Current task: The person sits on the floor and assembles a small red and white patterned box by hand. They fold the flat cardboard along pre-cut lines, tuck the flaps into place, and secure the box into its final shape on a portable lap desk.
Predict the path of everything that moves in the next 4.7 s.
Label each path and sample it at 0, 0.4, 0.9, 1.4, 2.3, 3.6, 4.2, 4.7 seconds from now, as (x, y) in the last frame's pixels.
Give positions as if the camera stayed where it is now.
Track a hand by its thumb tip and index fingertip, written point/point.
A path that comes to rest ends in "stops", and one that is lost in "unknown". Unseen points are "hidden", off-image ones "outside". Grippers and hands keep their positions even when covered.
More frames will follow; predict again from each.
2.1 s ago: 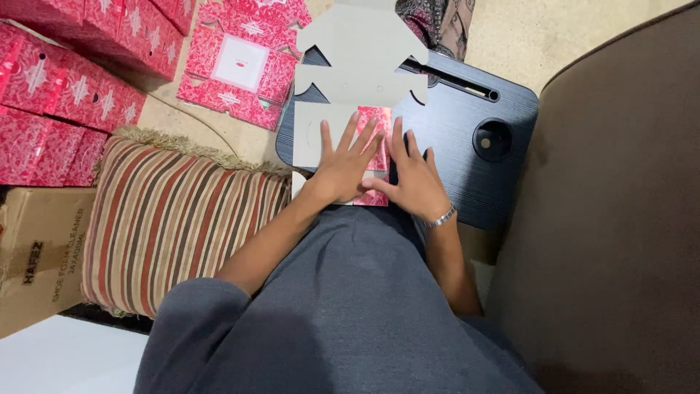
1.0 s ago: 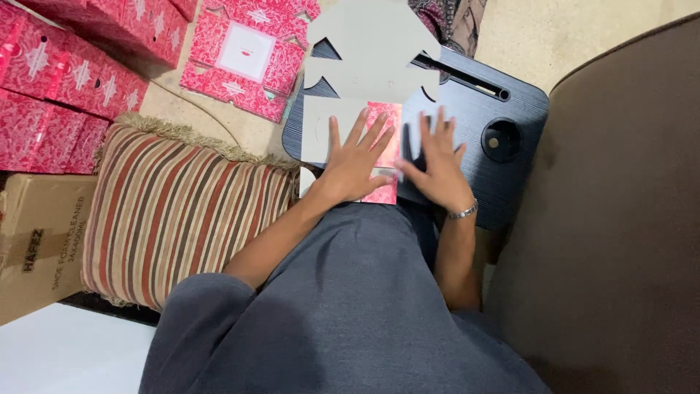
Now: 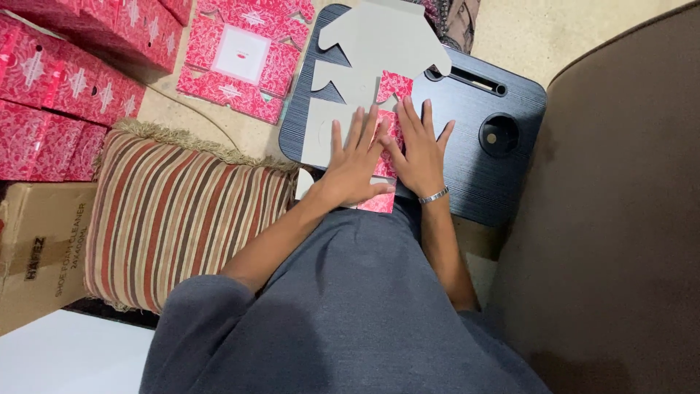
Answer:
red and white patterned cardboard box blank: (370, 106) (372, 104) (368, 105) (370, 103) (369, 106) (361, 144) (360, 148) (359, 158)
left hand: (394, 189)/(386, 120) (392, 194)/(409, 103) (392, 194)/(407, 104) (392, 193)/(407, 110) (383, 193)/(404, 123) (388, 160)/(392, 141) (384, 167)/(402, 100) (372, 166)/(400, 112)
right hand: (381, 136)/(398, 102) (400, 133)/(400, 107) (388, 131)/(428, 90) (386, 108)/(422, 68) (404, 128)/(407, 101) (397, 126)/(421, 85) (374, 146)/(391, 110) (370, 169)/(395, 138)

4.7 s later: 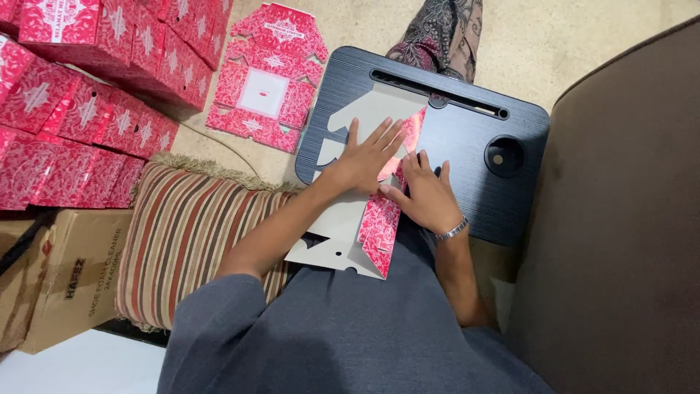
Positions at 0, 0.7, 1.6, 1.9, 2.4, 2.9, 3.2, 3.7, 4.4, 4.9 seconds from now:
red and white patterned cardboard box blank: (369, 178) (369, 178) (369, 178) (368, 178) (369, 179) (376, 180) (382, 183) (382, 185) (385, 194) (391, 197)
left hand: (382, 186)/(406, 135) (397, 196)/(404, 135) (397, 196)/(407, 135) (394, 193)/(407, 134) (397, 192)/(407, 134) (397, 185)/(409, 131) (402, 188)/(411, 135) (398, 192)/(407, 140) (406, 203)/(408, 154) (411, 209)/(417, 158)
right hand: (379, 187)/(403, 159) (389, 142)/(413, 124) (392, 181)/(407, 154) (390, 185)/(407, 155) (387, 189)/(404, 162) (394, 181)/(413, 152) (396, 171)/(413, 138) (391, 169)/(414, 130) (445, 142)/(436, 136) (461, 141)/(455, 134)

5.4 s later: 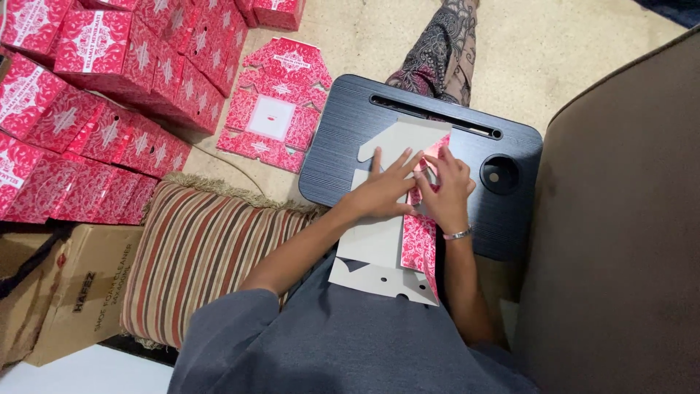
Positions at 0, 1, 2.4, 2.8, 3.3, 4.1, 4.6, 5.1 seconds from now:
left hand: (415, 215)/(423, 181) (376, 163)/(359, 129) (401, 199)/(396, 166) (389, 207)/(382, 178) (403, 169)/(391, 134) (388, 196)/(385, 159) (377, 199)/(356, 160) (394, 215)/(386, 167)
right hand: (416, 173)/(424, 159) (404, 180)/(404, 153) (401, 179)/(401, 150) (401, 178)/(400, 151) stops

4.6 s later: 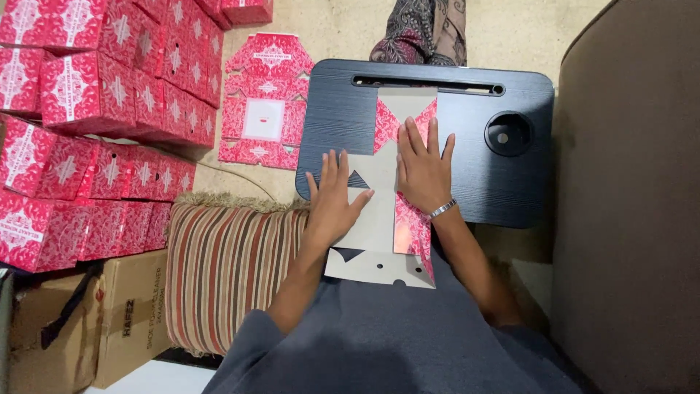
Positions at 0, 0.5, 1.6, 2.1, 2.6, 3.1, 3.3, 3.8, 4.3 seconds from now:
red and white patterned cardboard box blank: (396, 185) (399, 185) (398, 184) (400, 182) (399, 182) (399, 180) (400, 174) (402, 171) (404, 170)
left hand: (373, 191)/(345, 153) (391, 206)/(375, 155) (387, 225)/(378, 198) (390, 208)/(379, 184) (392, 191)/(381, 163) (385, 215)/(378, 188) (372, 215)/(360, 180) (369, 213)/(351, 170) (386, 226)/(379, 170)
right hand: (399, 155)/(398, 127) (398, 156)/(395, 129) (386, 162)/(392, 131) (388, 161)/(397, 130) (388, 161)/(397, 129) (388, 157)/(397, 126) (390, 150)/(401, 120) (394, 148)/(403, 130) (395, 153)/(417, 123)

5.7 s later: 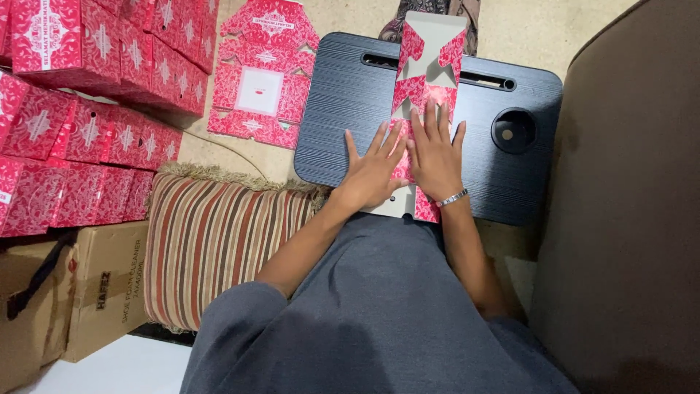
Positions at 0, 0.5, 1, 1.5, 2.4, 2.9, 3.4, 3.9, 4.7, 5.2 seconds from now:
red and white patterned cardboard box blank: (422, 118) (421, 117) (422, 117) (430, 112) (424, 109) (420, 92) (420, 89) (418, 88) stops
left hand: (408, 181)/(405, 139) (399, 231)/(389, 185) (410, 201)/(396, 154) (411, 177)/(401, 111) (394, 208)/(389, 158) (382, 186)/(363, 149) (384, 179)/(356, 134) (388, 178)/(357, 129) (386, 186)/(357, 132) (407, 216)/(405, 163)
right hand: (409, 140)/(413, 109) (410, 136)/(410, 108) (410, 136)/(412, 107) (409, 137)/(416, 109) (408, 125)/(413, 97) (428, 107)/(419, 76) (410, 133)/(421, 101) (407, 131)/(416, 104) (401, 139)/(401, 116) (404, 142)/(402, 119)

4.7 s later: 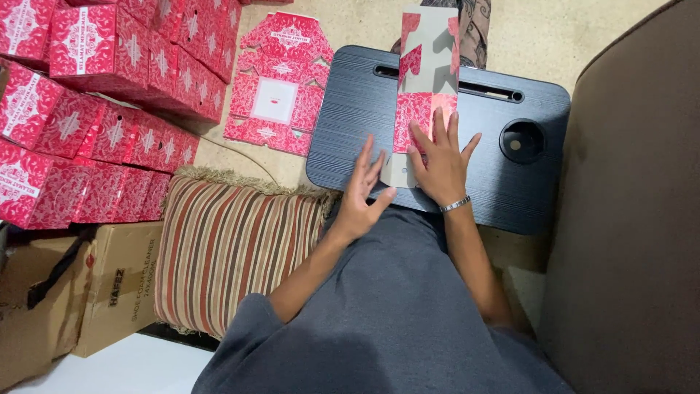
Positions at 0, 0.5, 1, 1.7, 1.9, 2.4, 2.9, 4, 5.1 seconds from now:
red and white patterned cardboard box blank: (427, 98) (424, 99) (424, 99) (424, 99) (424, 99) (422, 100) (422, 102) (393, 126) (373, 105)
left hand: (396, 190)/(369, 137) (415, 221)/(414, 169) (414, 223)/(411, 177) (412, 238)/(398, 194) (413, 231)/(397, 186) (419, 217)/(400, 174) (416, 212)/(398, 171) (399, 143)/(385, 105) (377, 119)/(375, 112)
right hand: (411, 146)/(411, 124) (413, 150)/(412, 128) (413, 147)/(412, 130) (407, 150)/(410, 125) (406, 150)/(410, 125) (405, 151)/(410, 125) (405, 150)/(409, 125) (414, 154)/(423, 114) (453, 128)/(453, 133)

